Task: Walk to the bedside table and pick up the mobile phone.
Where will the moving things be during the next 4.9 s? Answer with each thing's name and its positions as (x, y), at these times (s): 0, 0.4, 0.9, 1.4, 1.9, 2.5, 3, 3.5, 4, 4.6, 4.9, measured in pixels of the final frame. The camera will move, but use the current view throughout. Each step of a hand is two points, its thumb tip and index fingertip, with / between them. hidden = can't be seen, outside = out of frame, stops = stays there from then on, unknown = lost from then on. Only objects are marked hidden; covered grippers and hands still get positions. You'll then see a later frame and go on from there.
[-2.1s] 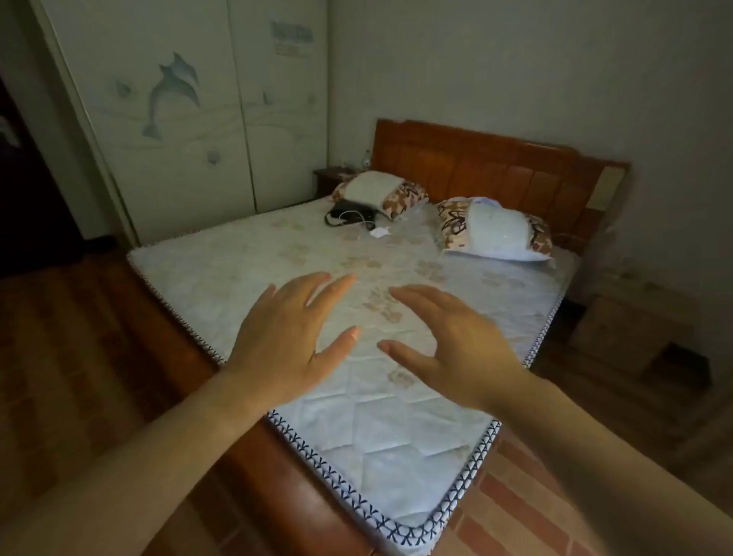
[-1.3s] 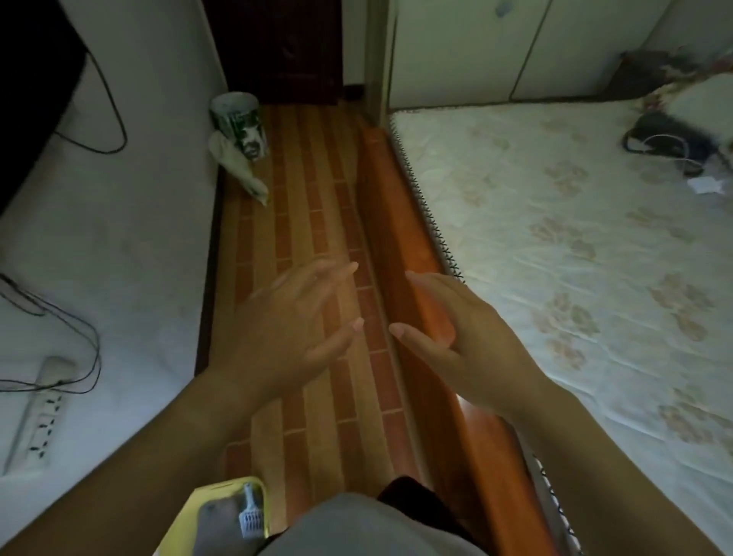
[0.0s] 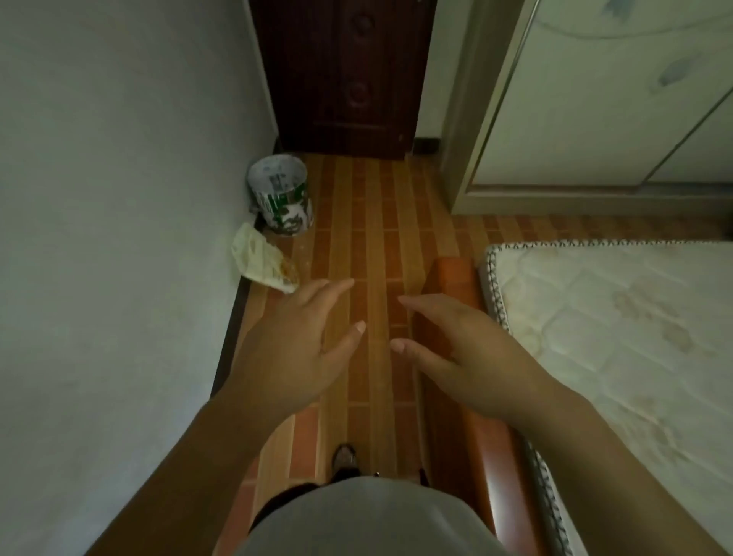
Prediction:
left hand: (364, 322)/(356, 275) (379, 159)/(376, 143) (414, 40)/(412, 34) outside (588, 5)/(603, 6) outside outside outside outside outside outside
right hand: (393, 342)/(395, 289) (408, 166)/(413, 153) (434, 46)/(437, 41) (488, 6)/(501, 7) (592, 5)/(607, 16) outside outside outside outside outside outside

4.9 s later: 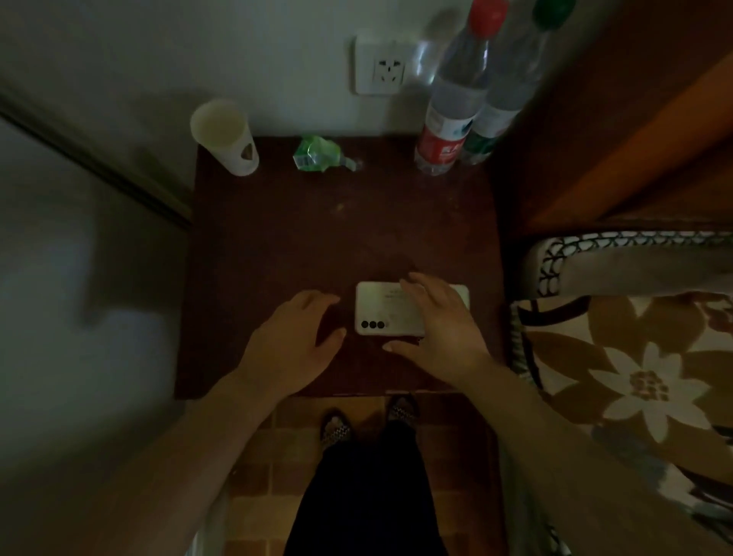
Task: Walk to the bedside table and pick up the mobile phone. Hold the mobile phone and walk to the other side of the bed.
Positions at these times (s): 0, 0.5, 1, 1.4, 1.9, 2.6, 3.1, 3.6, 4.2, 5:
mobile phone in a pale green case: (407, 310) (404, 309) (405, 317) (392, 323) hidden hidden hidden hidden hidden hidden
left hand: (347, 325)/(340, 290) (338, 319)/(332, 289) (340, 331)/(335, 297) (320, 328)/(314, 281) unknown
right hand: (384, 346)/(402, 280) (375, 338)/(380, 275) (378, 345)/(391, 283) (363, 367)/(396, 275) unknown

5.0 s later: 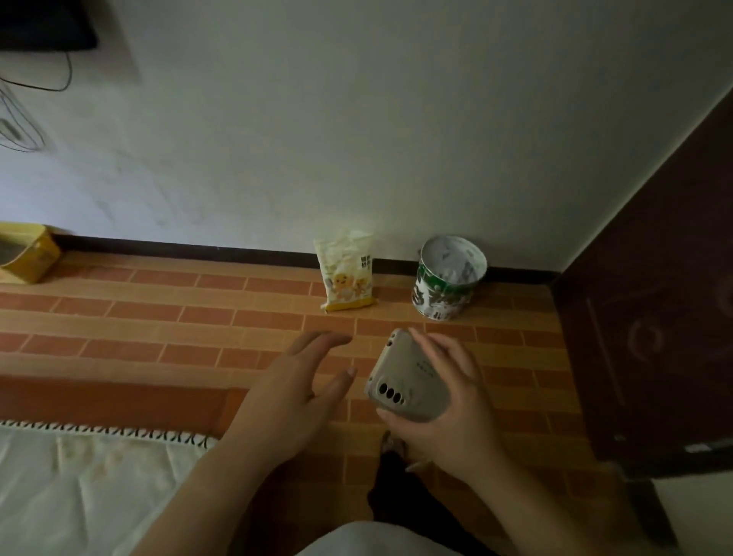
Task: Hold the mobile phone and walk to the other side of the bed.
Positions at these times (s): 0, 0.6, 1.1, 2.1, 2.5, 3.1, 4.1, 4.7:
mobile phone in a pale green case: (409, 377) (264, 163) (90, 113) outside outside outside hidden hidden
left hand: (359, 373)/(361, 333) (223, 164)/(217, 161) (45, 123)/(35, 116) outside outside outside unknown
right hand: (382, 414)/(411, 326) (256, 186)/(253, 139) (86, 133)/(76, 100) outside outside outside unknown

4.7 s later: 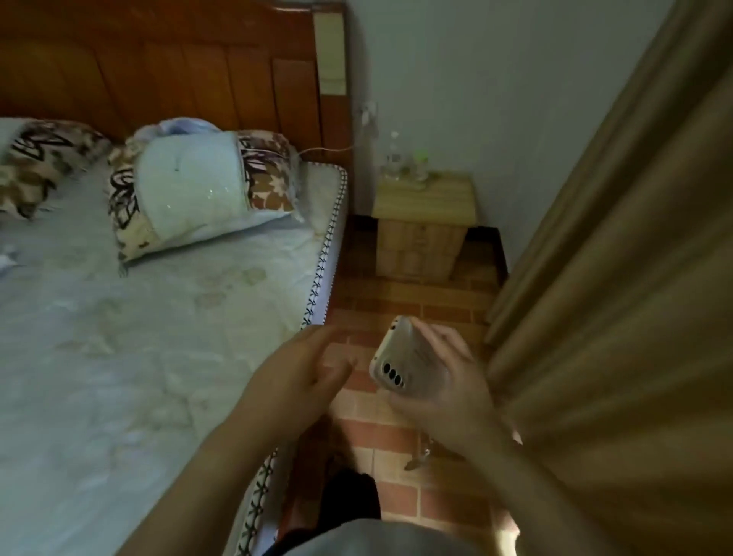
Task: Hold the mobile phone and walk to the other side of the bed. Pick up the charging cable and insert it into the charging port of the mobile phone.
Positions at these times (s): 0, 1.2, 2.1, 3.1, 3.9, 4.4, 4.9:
mobile phone in a pale green case: (408, 361) (356, 114) (257, 89) (215, 112) (167, 151) (159, 141) (210, 110)
white charging cable: (315, 149) (315, 149) (315, 149) (315, 149) (274, 182) (270, 171) (283, 167)
left hand: (354, 358)/(353, 331) (349, 97)/(346, 93) (240, 85)/(236, 69) (206, 117)/(202, 107) (158, 156)/(153, 151) (145, 147)/(138, 141) (196, 114)/(191, 110)
right hand: (383, 399)/(408, 316) (345, 127)/(349, 103) (261, 108)/(253, 86) (223, 110)/(215, 109) (176, 166)/(170, 168) (180, 140)/(179, 141) (239, 98)/(239, 100)

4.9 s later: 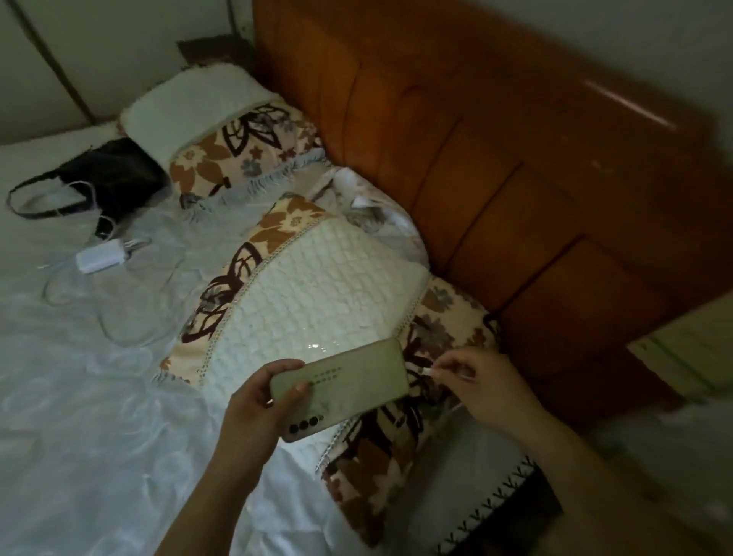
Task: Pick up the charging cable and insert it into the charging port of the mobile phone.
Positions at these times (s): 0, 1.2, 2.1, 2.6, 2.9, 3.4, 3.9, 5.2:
mobile phone in a pale green case: (340, 387) outside outside outside outside outside outside outside
white charging cable: (441, 417) outside outside outside outside outside outside outside
left hand: (305, 385)/(304, 371) outside outside outside outside outside outside outside
right hand: (430, 369)/(428, 373) outside outside outside outside outside outside outside

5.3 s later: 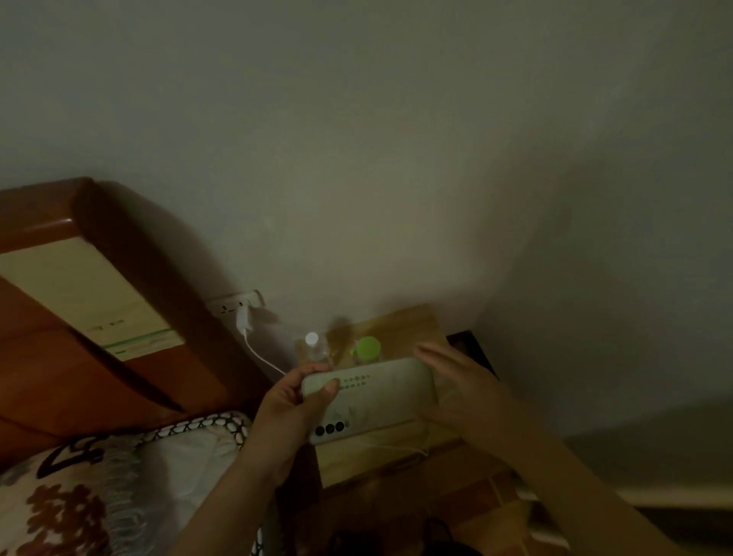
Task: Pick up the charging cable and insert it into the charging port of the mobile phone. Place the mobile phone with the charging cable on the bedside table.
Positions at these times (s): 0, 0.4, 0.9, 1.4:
mobile phone in a pale green case: (369, 398) (415, 384) (417, 389) (411, 396)
white charging cable: (387, 447) (391, 425) (406, 419) (358, 409)
left hand: (335, 386)/(335, 373) (387, 366)/(389, 354) (399, 385)/(388, 368) (399, 408)/(380, 392)
right hand: (410, 407)/(410, 341) (436, 405)/(439, 342) (432, 405)/(433, 363) (423, 405)/(420, 373)

